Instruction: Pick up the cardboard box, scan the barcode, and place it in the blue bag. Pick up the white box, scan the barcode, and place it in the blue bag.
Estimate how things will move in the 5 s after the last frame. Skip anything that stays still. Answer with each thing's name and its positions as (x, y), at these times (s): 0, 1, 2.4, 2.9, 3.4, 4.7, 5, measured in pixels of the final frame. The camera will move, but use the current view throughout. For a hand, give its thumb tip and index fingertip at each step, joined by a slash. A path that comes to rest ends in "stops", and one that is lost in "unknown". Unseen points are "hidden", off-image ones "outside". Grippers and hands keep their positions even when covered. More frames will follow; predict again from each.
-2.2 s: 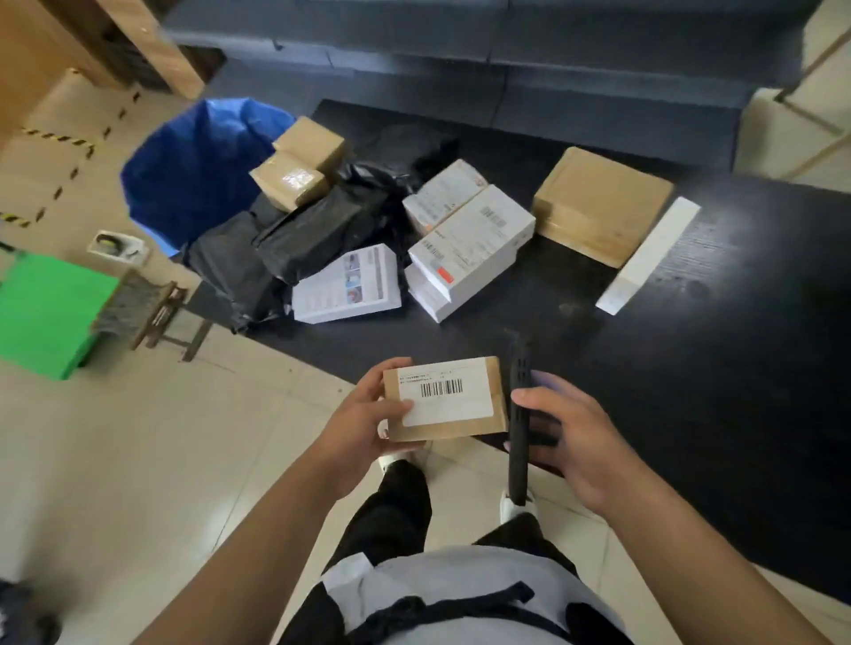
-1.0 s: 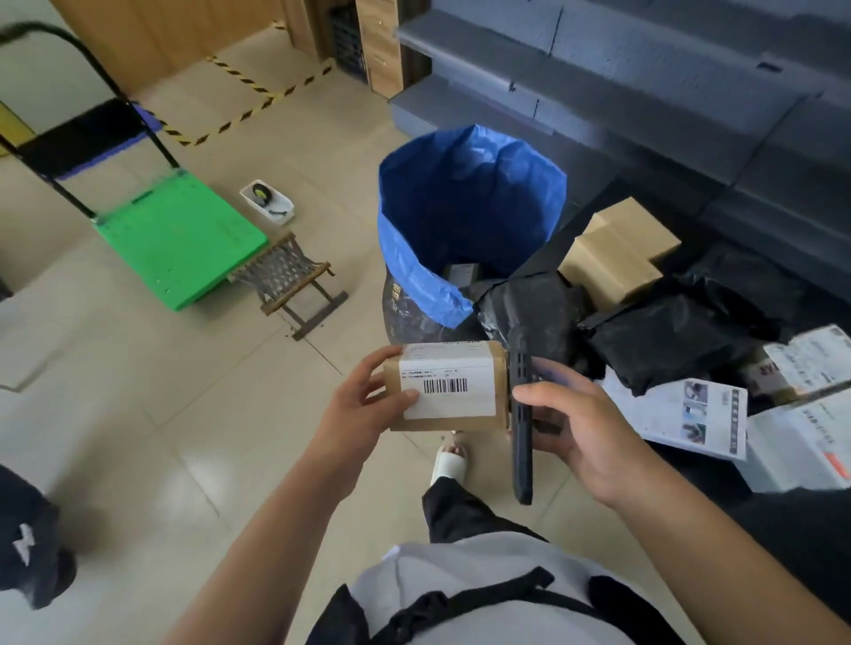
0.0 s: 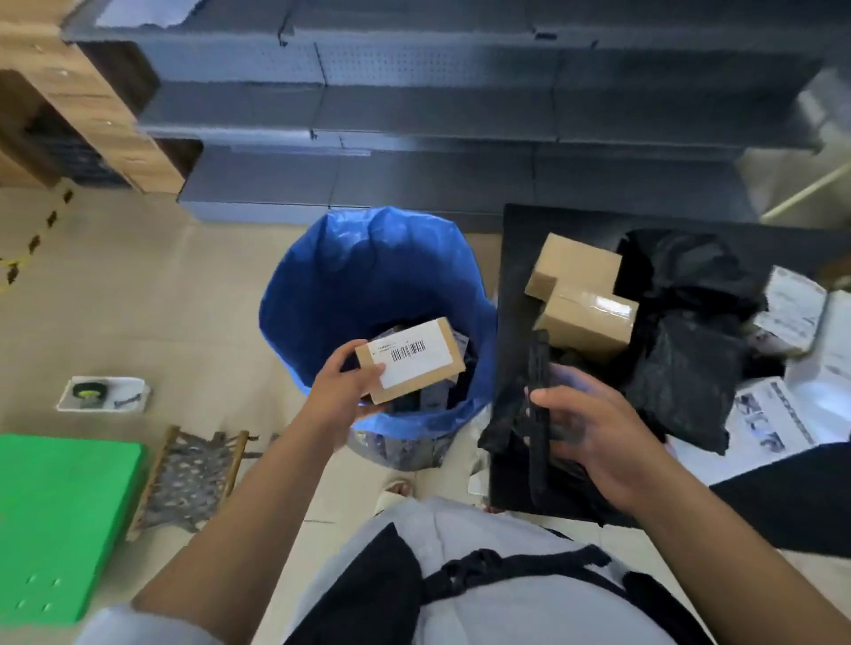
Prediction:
black handheld scanner: (539, 415) outside outside outside outside outside outside
left hand: (381, 371)/(375, 347) (673, 509)/(688, 508) outside outside outside outside outside
right hand: (528, 399)/(517, 370) outside outside outside outside outside outside

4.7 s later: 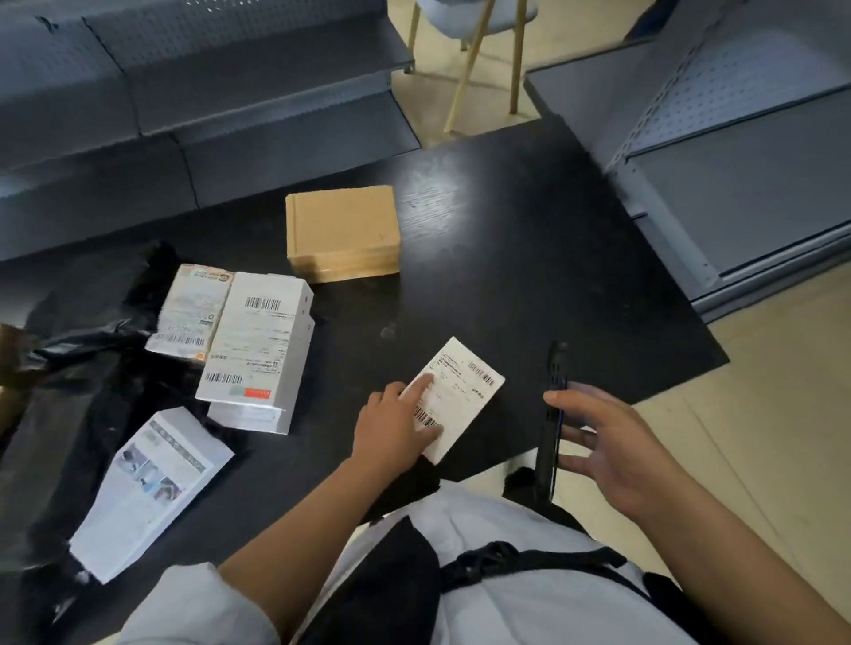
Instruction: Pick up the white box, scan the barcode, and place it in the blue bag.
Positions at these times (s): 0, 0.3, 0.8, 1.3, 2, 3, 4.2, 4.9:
black handheld scanner: (551, 423) (532, 455) (507, 461) (502, 466) (545, 439) (429, 447) outside outside
flat white box with shipping label: (449, 395) (415, 371) (416, 375) (420, 373) (418, 374) (352, 434) outside outside
left hand: (440, 421)/(424, 367) (410, 397)/(383, 353) (402, 424)/(383, 369) (398, 419)/(384, 368) (405, 424)/(388, 369) (349, 525)/(331, 480) outside outside
right hand: (541, 398)/(535, 390) (519, 427)/(522, 414) (461, 471)/(490, 441) (455, 473)/(484, 443) (498, 449)/(525, 425) (411, 439)/(388, 415) outside outside

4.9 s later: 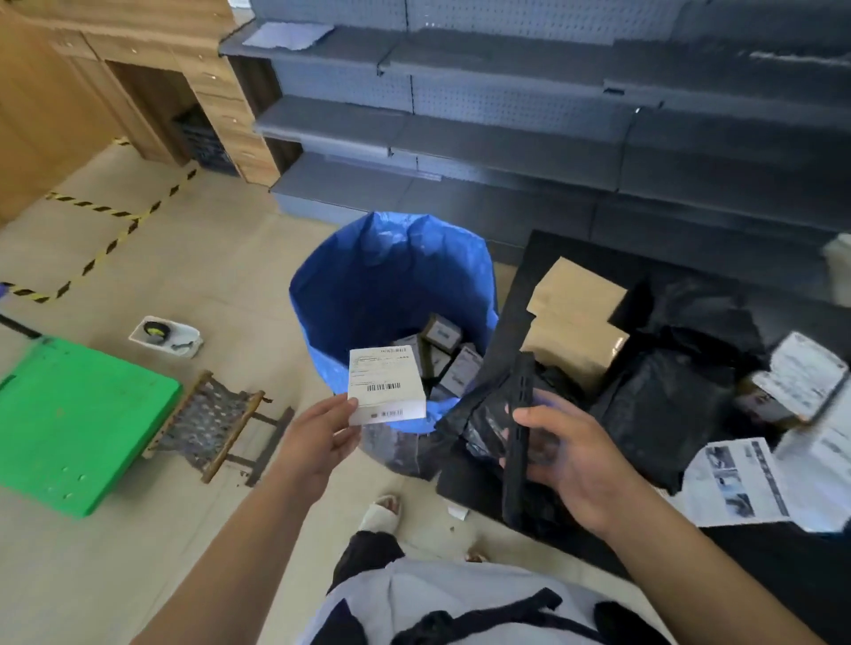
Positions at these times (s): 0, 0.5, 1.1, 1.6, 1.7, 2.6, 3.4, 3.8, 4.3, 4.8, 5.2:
black handheld scanner: (517, 436) (502, 424) (588, 555) outside outside outside outside outside outside outside outside
flat white box with shipping label: (386, 383) (431, 352) (431, 352) hidden hidden hidden hidden hidden hidden hidden hidden
white box with hang tab and red-marked label: (830, 446) (830, 446) (830, 446) (830, 446) (830, 446) outside outside outside outside outside outside
left hand: (357, 404)/(357, 400) (419, 367)/(428, 363) (512, 450)/(526, 448) (761, 626)/(768, 616) outside outside outside outside outside outside outside
right hand: (509, 416)/(499, 396) (494, 393)/(522, 385) (601, 537)/(603, 507) outside outside outside outside outside outside outside outside

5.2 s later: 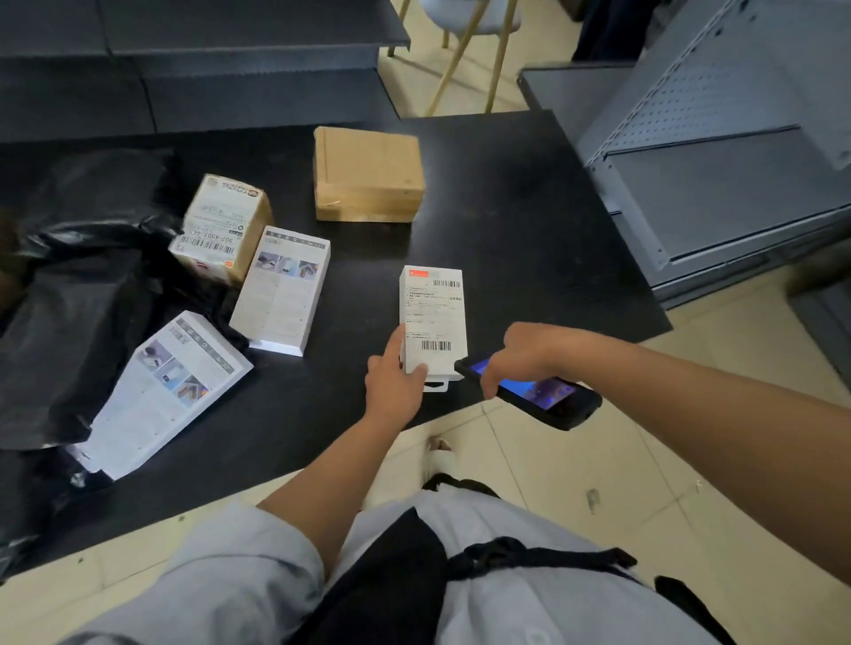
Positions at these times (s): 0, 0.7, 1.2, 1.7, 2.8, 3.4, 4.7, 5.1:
black handheld scanner: (529, 390) (542, 400) (510, 365) (480, 338) outside outside outside outside
white box with hang tab and red-marked label: (433, 322) (433, 321) (425, 325) (403, 337) (145, 543) outside outside outside
left hand: (423, 369)/(405, 323) (422, 368)/(405, 327) (421, 369)/(403, 327) (424, 371)/(409, 338) outside outside outside outside
right hand: (487, 393)/(511, 375) (492, 396)/(519, 381) (493, 350)/(498, 354) (473, 327)/(464, 318) outside outside outside outside

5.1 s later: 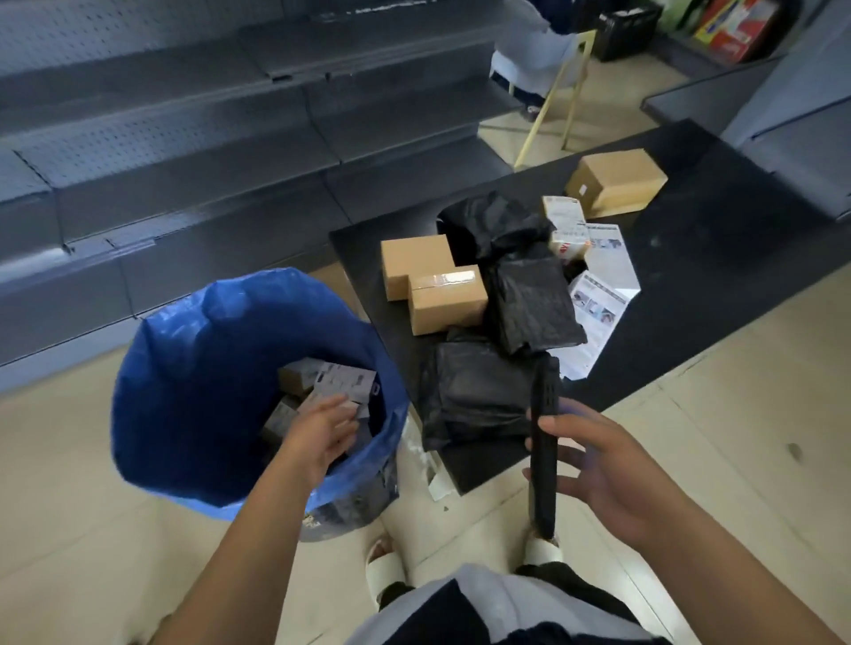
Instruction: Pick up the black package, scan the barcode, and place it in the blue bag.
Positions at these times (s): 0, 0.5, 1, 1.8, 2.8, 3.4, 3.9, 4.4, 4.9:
black handheld scanner: (544, 446) (701, 407) (836, 387) (767, 245) (847, 225) outside outside outside outside
black plastic package with shipping label: (535, 301) (535, 301) (537, 294) (548, 290) (697, 278) (669, 288) (697, 277) (703, 274) (690, 273)
left hand: (347, 413)/(351, 404) (512, 403)/(520, 387) (589, 311)/(523, 299) (601, 299)/(542, 283) (707, 267)/(705, 281) (718, 294)/(655, 281) (692, 270)/(717, 239) (744, 285)/(705, 261) (724, 293)/(695, 263)
right hand: (538, 431)/(521, 405) (692, 390)/(674, 373) (830, 364)/(806, 349) (767, 224)/(729, 230) (838, 216)/(826, 214) outside/(831, 228) outside/(850, 234) outside/(839, 233) outside/(846, 255)

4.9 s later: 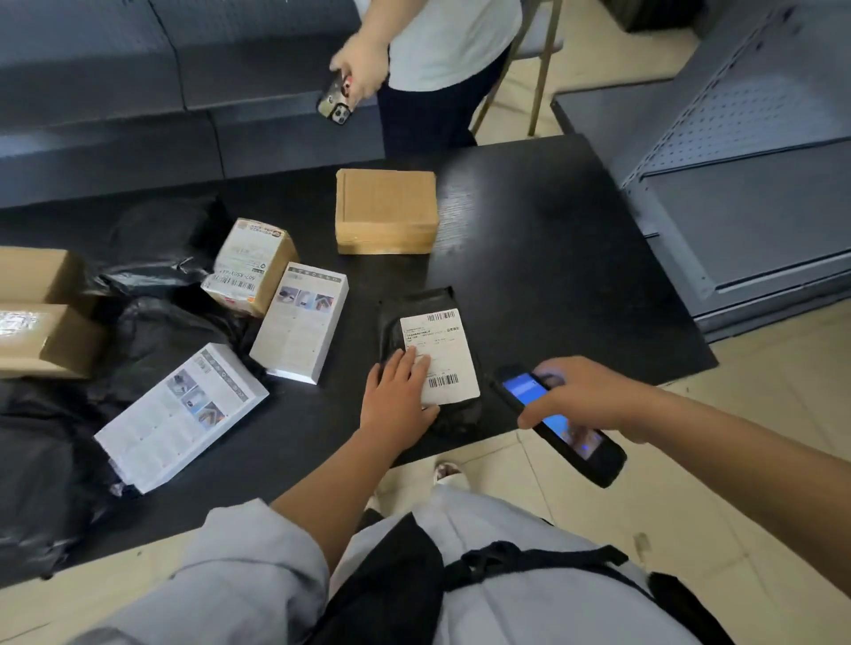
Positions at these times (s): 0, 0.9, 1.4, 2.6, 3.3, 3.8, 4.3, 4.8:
black handheld scanner: (558, 424) (535, 467) (551, 456) (458, 393) outside outside outside outside
black plastic package with shipping label: (431, 356) (429, 355) (427, 354) (416, 404) outside outside outside outside
left hand: (438, 400)/(424, 349) (433, 402)/(425, 355) (435, 401)/(424, 352) (391, 428)/(376, 406) outside outside outside outside
right hand: (518, 426)/(542, 408) (491, 470)/(519, 441) (507, 460)/(538, 432) (449, 388)/(432, 370) outside/(39, 634) outside outside outside

